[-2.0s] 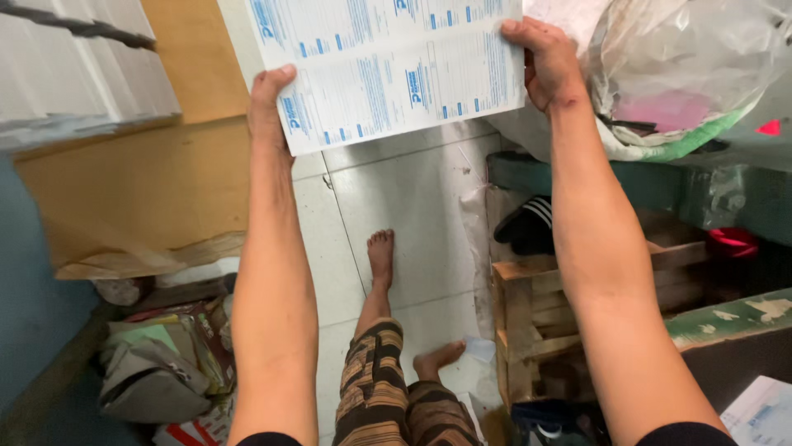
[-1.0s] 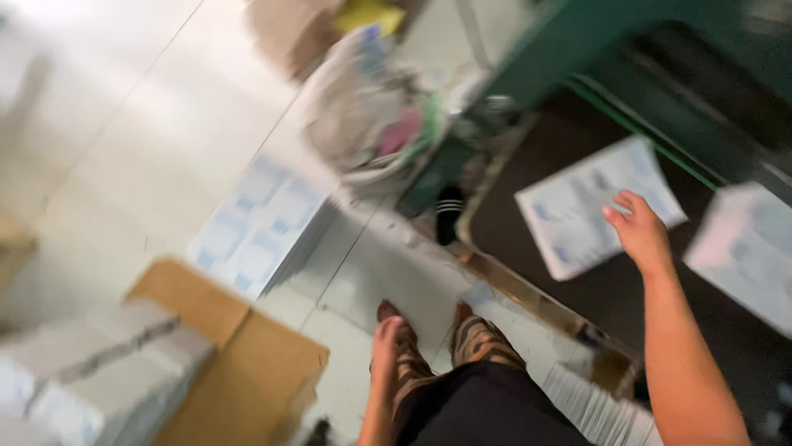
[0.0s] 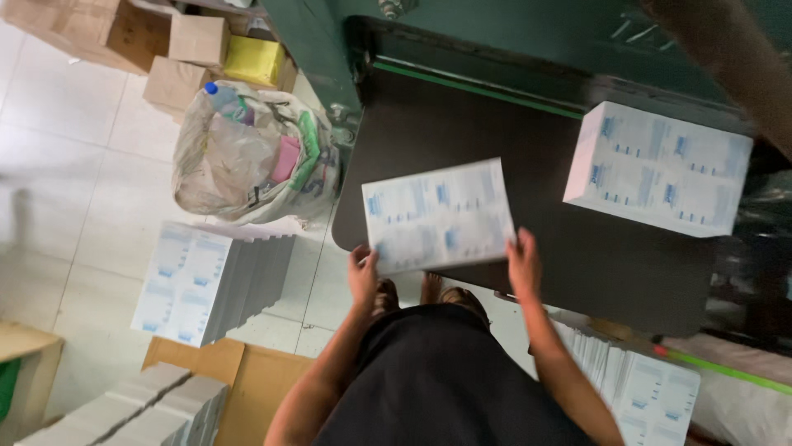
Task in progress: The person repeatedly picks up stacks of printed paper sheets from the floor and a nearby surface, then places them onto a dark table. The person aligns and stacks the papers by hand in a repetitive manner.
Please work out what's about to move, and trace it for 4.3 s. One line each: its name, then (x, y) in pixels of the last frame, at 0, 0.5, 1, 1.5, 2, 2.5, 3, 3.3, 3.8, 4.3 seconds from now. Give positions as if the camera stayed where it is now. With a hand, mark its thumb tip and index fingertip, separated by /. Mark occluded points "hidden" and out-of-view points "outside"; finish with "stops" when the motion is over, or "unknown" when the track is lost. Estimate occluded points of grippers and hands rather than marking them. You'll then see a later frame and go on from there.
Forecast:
thin stack of blue-printed sheets: (439, 217) (433, 246) (454, 207) (447, 203) (444, 208) (442, 200) (441, 200) (440, 197) (440, 198) (526, 271)
left hand: (379, 252)/(363, 248) (385, 237)/(374, 235) (377, 238)/(373, 219) (375, 222)/(368, 206) (374, 218)/(369, 205) (380, 208)/(370, 192) (370, 219)/(362, 188) (362, 211)/(358, 191) (374, 208)/(366, 182) (471, 266)/(462, 259)
right hand: (507, 247)/(520, 239) (480, 263)/(503, 272) (495, 254)/(513, 237) (492, 231)/(508, 223) (489, 239)/(507, 228) (487, 229)/(500, 207) (491, 230)/(501, 203) (493, 225)/(501, 211) (491, 220)/(498, 224) (579, 284)/(593, 279)

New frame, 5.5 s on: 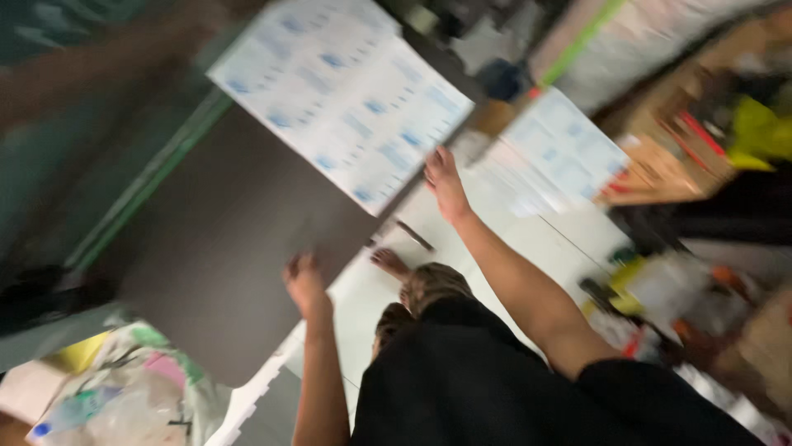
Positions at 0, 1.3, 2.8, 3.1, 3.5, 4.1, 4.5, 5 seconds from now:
thick stack of blue-printed sheets: (564, 147) (561, 142) (405, 289) (311, 309) (285, 296) (238, 283) (225, 287) (216, 275)
left hand: (306, 254)/(298, 256) (519, 274)/(502, 282) (306, 433)/(336, 384) outside/(241, 426) (250, 379)/(260, 372) (218, 381)/(192, 371) (211, 394)/(149, 390) (207, 375)/(172, 373)
right hand: (428, 154)/(439, 146) (590, 171)/(603, 187) (476, 307)/(473, 300) (365, 269)/(347, 242) (300, 267)/(304, 257) (263, 271)/(252, 240) (273, 261)/(244, 218) (275, 239)/(264, 217)

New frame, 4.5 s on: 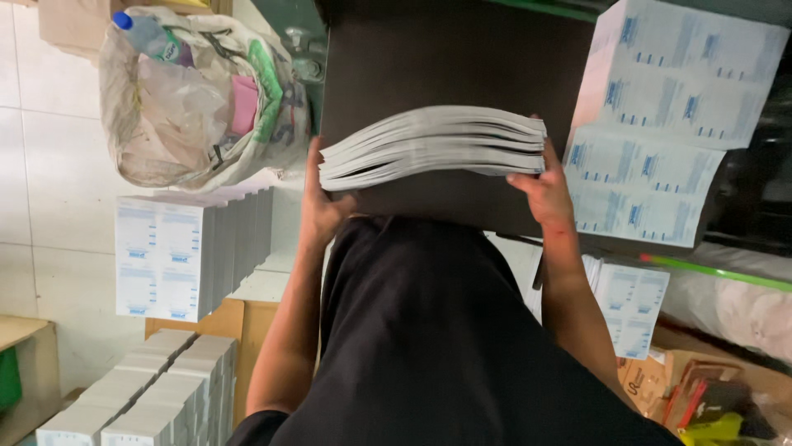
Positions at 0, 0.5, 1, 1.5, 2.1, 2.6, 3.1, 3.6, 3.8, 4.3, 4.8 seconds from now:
thick stack of blue-printed sheets: (433, 142) (429, 122) (429, 157) (422, 145) (424, 138) (428, 146) (419, 155) (385, 130) (396, 119) (396, 168) (407, 202)
left hand: (353, 203)/(319, 142) (363, 186)/(342, 151) (354, 202)/(314, 149) (354, 209)/(319, 155) (360, 199)/(328, 152) (360, 195)/(330, 149) (353, 204)/(336, 156) (325, 148)/(251, 92) (367, 172)/(328, 124) (376, 175)/(358, 170) (378, 202)/(353, 163)
right hand: (505, 182)/(531, 131) (511, 165)/(525, 141) (491, 176)/(516, 121) (498, 174)/(517, 109) (500, 175)/(517, 132) (493, 167)/(499, 116) (444, 196)/(447, 102) (453, 183)/(464, 132) (429, 165)/(443, 134) (422, 176)/(434, 169) (415, 191)/(426, 193)

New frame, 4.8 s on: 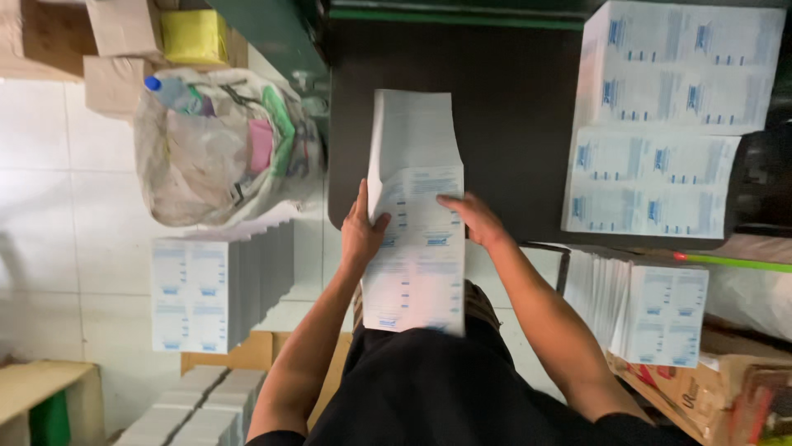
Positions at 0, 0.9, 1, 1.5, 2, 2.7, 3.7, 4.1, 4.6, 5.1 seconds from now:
thick stack of blue-printed sheets: (416, 223) (414, 141) (421, 122) (408, 205) (407, 216) (412, 198) (419, 217) (415, 196) (416, 211) (407, 184)
left hand: (388, 226)/(362, 190) (381, 233)/(366, 194) (374, 240)/(347, 192) (371, 260)/(324, 202) (371, 266)/(311, 205) (360, 246)/(334, 199) (368, 272)/(334, 226) (375, 235)/(340, 177) (370, 250)/(331, 186) (367, 236)/(340, 188)
right hand: (422, 211)/(434, 212) (452, 224)/(464, 219) (460, 233)/(472, 216) (457, 239)/(488, 188) (458, 260)/(497, 199) (470, 238)/(479, 207) (465, 253)/(471, 237) (439, 224)/(450, 198) (452, 235)/(485, 176) (449, 219)/(469, 201)

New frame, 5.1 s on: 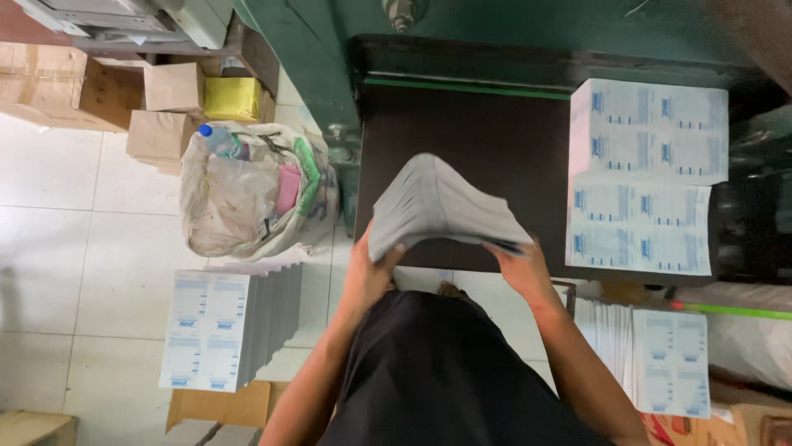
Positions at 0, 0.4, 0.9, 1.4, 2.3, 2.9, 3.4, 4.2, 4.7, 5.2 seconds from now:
thick stack of blue-printed sheets: (439, 208) (443, 230) (439, 208) (438, 204) (448, 237) (447, 217) (445, 227) (442, 221) (444, 235) (437, 241)
left hand: (408, 249)/(384, 209) (406, 264)/(374, 210) (402, 255)/(378, 216) (399, 242)/(370, 198) (401, 266)/(365, 207) (401, 254)/(379, 210) (403, 265)/(374, 213) (400, 257)/(373, 210) (396, 273)/(386, 228) (393, 279)/(391, 238)
right hand: (474, 241)/(489, 226) (480, 256)/(483, 256) (479, 249)/(485, 240) (466, 235)/(478, 199) (474, 264)/(504, 203) (486, 250)/(492, 243) (483, 255)/(492, 224) (464, 241)/(474, 212) (470, 262)/(470, 211) (442, 296)/(428, 202)

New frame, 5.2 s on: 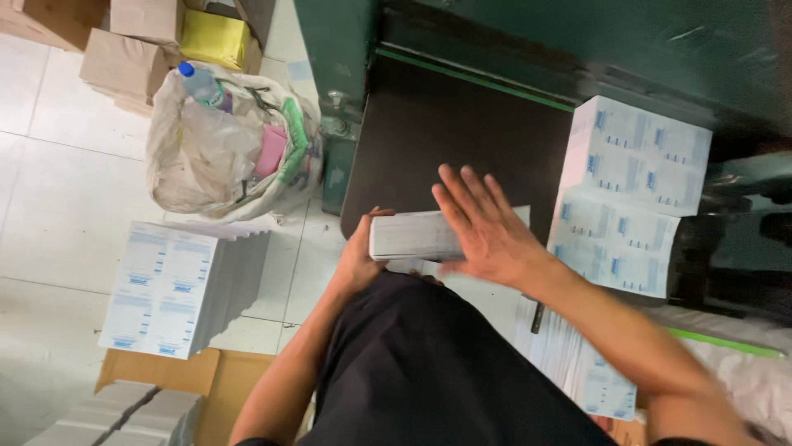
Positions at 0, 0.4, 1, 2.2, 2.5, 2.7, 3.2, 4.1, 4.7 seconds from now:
thick stack of blue-printed sheets: (439, 235) (422, 227) (421, 244) (445, 205) (441, 205) (444, 207) (467, 265) (629, 260) (636, 255)
left hand: (385, 267)/(389, 224) (376, 244)/(317, 187) (377, 239)/(376, 230) (371, 229)/(356, 179) (371, 230)/(356, 184) (365, 231)/(352, 186) (397, 269)/(397, 250) (585, 247)/(558, 245) (598, 255)/(571, 255)
right hand: (439, 293)/(441, 195) (473, 268)/(480, 217) (469, 247)/(480, 241) (501, 224)/(512, 216) (500, 228)/(507, 229) (499, 228)/(510, 237) (541, 291)/(542, 274) (689, 274)/(684, 277) (688, 267)/(681, 268)

